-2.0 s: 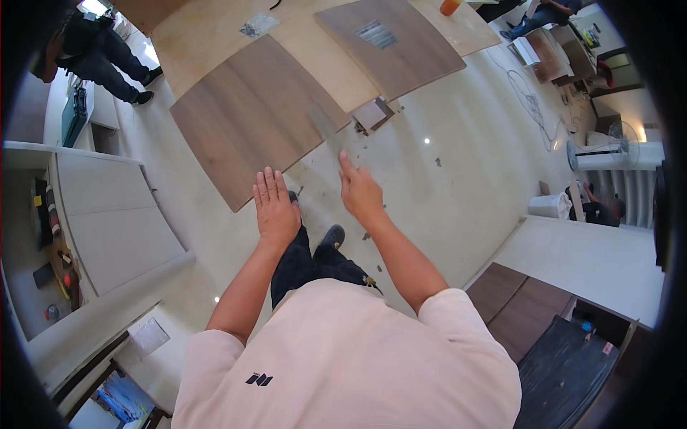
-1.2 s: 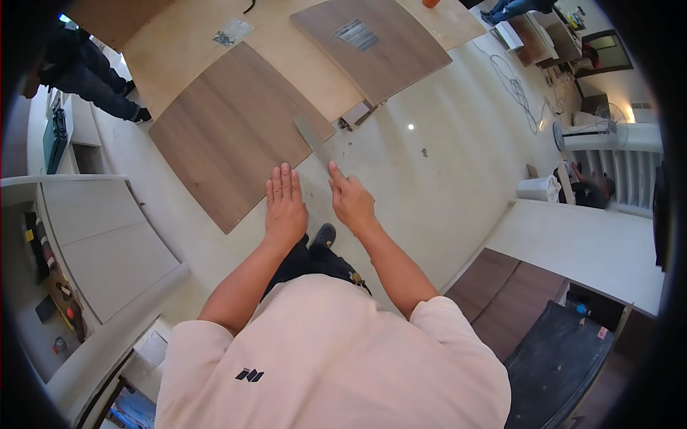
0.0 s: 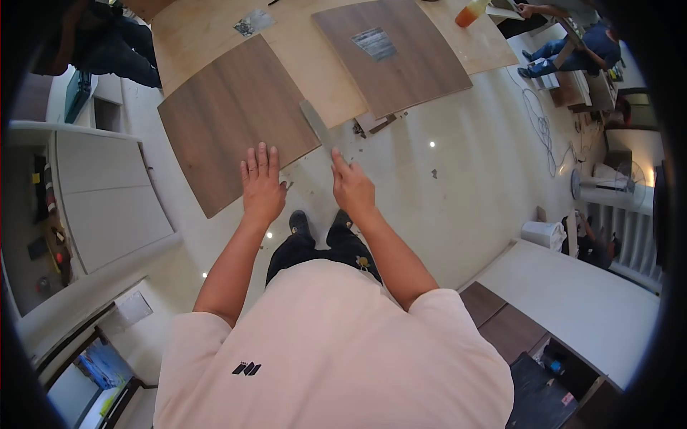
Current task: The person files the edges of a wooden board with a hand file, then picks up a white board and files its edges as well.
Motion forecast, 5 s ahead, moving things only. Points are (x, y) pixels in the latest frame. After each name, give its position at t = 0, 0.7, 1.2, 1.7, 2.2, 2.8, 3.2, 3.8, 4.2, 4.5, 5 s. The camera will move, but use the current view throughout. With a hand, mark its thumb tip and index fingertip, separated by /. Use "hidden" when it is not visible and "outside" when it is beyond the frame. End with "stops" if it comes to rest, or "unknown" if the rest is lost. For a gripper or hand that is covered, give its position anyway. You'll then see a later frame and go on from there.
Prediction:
flat metal hand file with black and yellow handle: (327, 144) (324, 132) (350, 142) (342, 136) (246, 239) (231, 263) (228, 230) (217, 224) (217, 212) (226, 203) (278, 174)
left hand: (282, 185)/(272, 149) (276, 184)/(272, 148) (291, 181)/(284, 144) (344, 168)/(331, 144) (259, 248)/(248, 245) (249, 269)/(229, 272) (242, 233)/(222, 236) (233, 227)/(212, 227) (235, 218)/(213, 216) (243, 214)/(224, 205) (288, 184)/(270, 175)
right hand: (333, 173)/(332, 153) (328, 163)/(328, 143) (350, 166)/(357, 145) (351, 149)/(348, 138) (270, 144)/(256, 119) (218, 183)/(202, 173) (239, 135)/(225, 114) unknown

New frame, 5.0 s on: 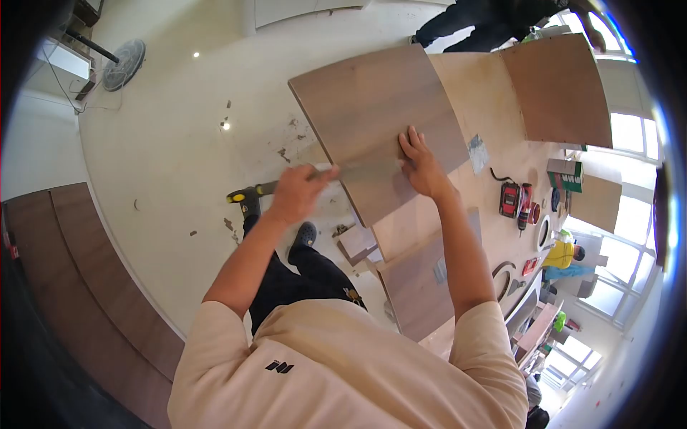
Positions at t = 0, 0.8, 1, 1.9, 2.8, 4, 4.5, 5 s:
flat metal hand file with black and yellow handle: (333, 174) (342, 214) (346, 216) (298, 124) (273, 78) (270, 84) (296, 69) (299, 64)
left hand: (318, 184)/(334, 166) (332, 229)/(343, 211) (337, 225)/(350, 208) (290, 134)/(300, 114) (262, 95)/(272, 71) (274, 98)/(265, 88) (294, 83)/(291, 79) (294, 83)/(296, 78)
right hand: (401, 163)/(401, 134) (400, 162)/(398, 132) (402, 164)/(399, 132) (404, 167)/(400, 133) (337, 160)/(364, 128) (355, 206)/(367, 193) (359, 218)/(365, 221) (366, 212)/(369, 217)

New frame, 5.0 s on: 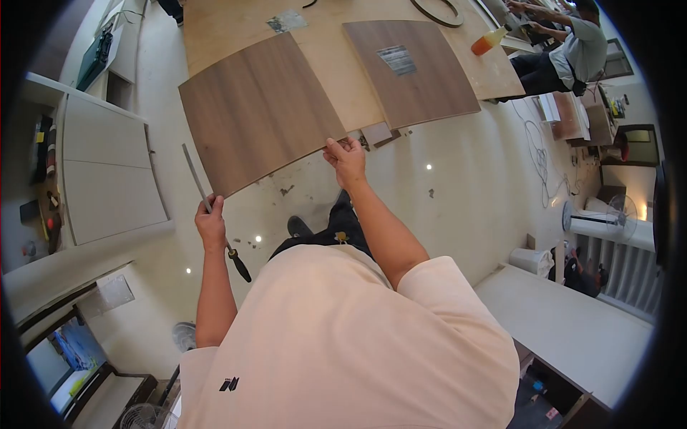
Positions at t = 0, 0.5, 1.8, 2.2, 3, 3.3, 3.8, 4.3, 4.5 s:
flat metal hand file with black and yellow handle: (202, 193) (208, 196) (212, 227) (242, 224) (269, 181) (282, 179) (313, 164) (335, 153) (331, 158)
left hand: (218, 197)/(214, 194) (222, 200)/(213, 195) (219, 226)/(208, 224) (252, 222)/(235, 227) (281, 188)/(261, 185) (292, 182)/(274, 175) (324, 174)/(306, 169) (346, 160)/(327, 156) (344, 164)/(325, 162)
right hand: (330, 140)/(337, 135) (324, 153)/(343, 135) (227, 198)/(215, 183) (255, 182)/(236, 173) unknown

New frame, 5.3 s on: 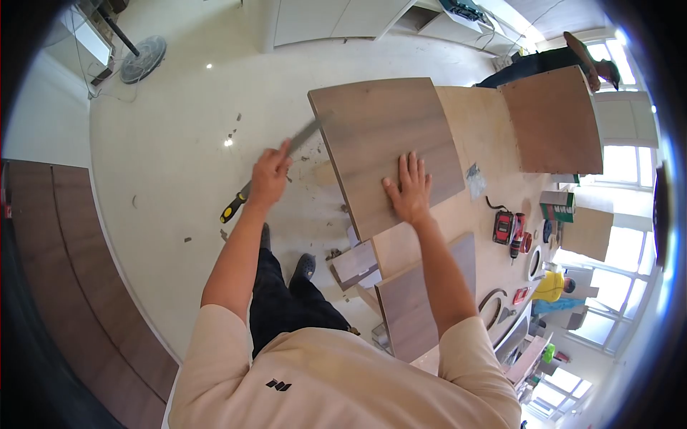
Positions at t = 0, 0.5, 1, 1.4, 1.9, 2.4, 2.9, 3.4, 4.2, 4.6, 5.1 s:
flat metal hand file with black and yellow handle: (292, 146) (221, 215) (214, 218) (227, 212) (263, 198) (329, 216) (286, 210) (235, 153) (293, 128) (325, 161) (231, 113)
left hand: (290, 164)/(291, 141) (221, 233)/(214, 213) (212, 236)/(206, 216) (225, 229)/(219, 207) (257, 213)/(259, 188) (318, 228)/(327, 208) (280, 228)/(282, 206) (230, 171)/(228, 146) (281, 144)/(290, 121) (314, 173)/(330, 152) (224, 131)/(228, 107)
right hand: (382, 185)/(400, 157) (310, 103)/(327, 94) (328, 154)/(353, 145) (357, 239)/(375, 224) (360, 239)/(377, 227) (394, 221)/(411, 200) (353, 213)/(370, 177) (310, 102)/(337, 78) (333, 145)/(356, 111) (384, 167)/(402, 146) (330, 146)/(353, 119)

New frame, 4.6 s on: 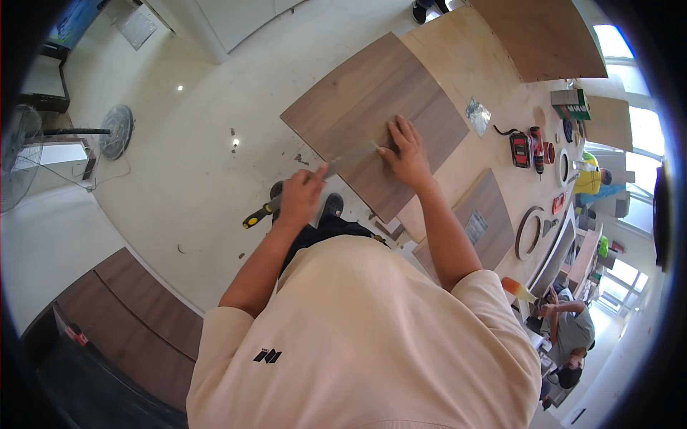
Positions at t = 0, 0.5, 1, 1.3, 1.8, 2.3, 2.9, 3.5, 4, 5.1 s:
flat metal hand file with black and yellow handle: (325, 172) (223, 171) (217, 182) (212, 173) (214, 148) (230, 145) (208, 138) (216, 148) (222, 149) (241, 168)
wood-grain board with a white side and two hinge holes: (381, 119) (381, 119) (381, 119) (381, 119) (400, 125) (514, 182) (433, 140) (411, 144) (390, 132) (394, 124)
left hand: (321, 185)/(326, 164) (227, 188)/(218, 168) (218, 198)/(210, 178) (213, 184)/(209, 165) (213, 163)/(211, 141) (227, 159)/(227, 137) (204, 153)/(204, 131) (208, 166)/(211, 144) (215, 166)/(216, 142) (239, 192)/(234, 167)
right hand: (381, 151)/(391, 122) (323, 161)/(332, 126) (281, 111)/(298, 98) (307, 140)/(314, 109) (319, 133)/(328, 98) (570, 230)/(575, 227) (455, 220)/(458, 213) (423, 223)/(428, 213) (386, 202)/(381, 194) (328, 153)/(337, 131)

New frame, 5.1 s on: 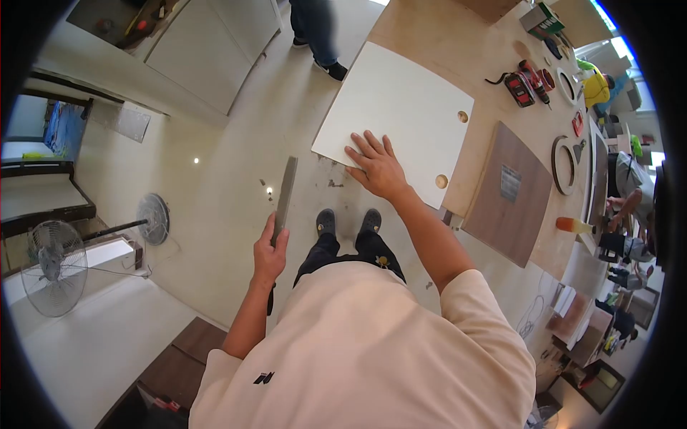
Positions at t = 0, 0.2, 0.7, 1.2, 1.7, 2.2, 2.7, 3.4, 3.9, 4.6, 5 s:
flat metal hand file with black and yellow handle: (281, 210) (292, 194) (335, 152) (338, 151) (322, 152) (306, 163) (316, 192) (380, 166) (382, 188) (391, 199) (387, 215)
left hand: (287, 231)/(275, 212) (296, 216)/(285, 195) (330, 181)/(329, 159) (331, 174)/(330, 150) (320, 177)/(318, 154) (303, 187)/(301, 166) (320, 212)/(318, 192) (371, 189)/(373, 166) (378, 212)/(379, 192) (385, 221)/(388, 200) (385, 239)/(385, 219)
right hand: (350, 170)/(350, 148) (374, 133)/(380, 118) (400, 117)/(414, 102) (400, 119)/(413, 103) (401, 118)/(413, 102) (400, 118)/(413, 102) (420, 128)/(431, 111) (425, 131)/(431, 113) (433, 133)/(430, 117) (434, 136)/(429, 117) (432, 139)/(428, 117)

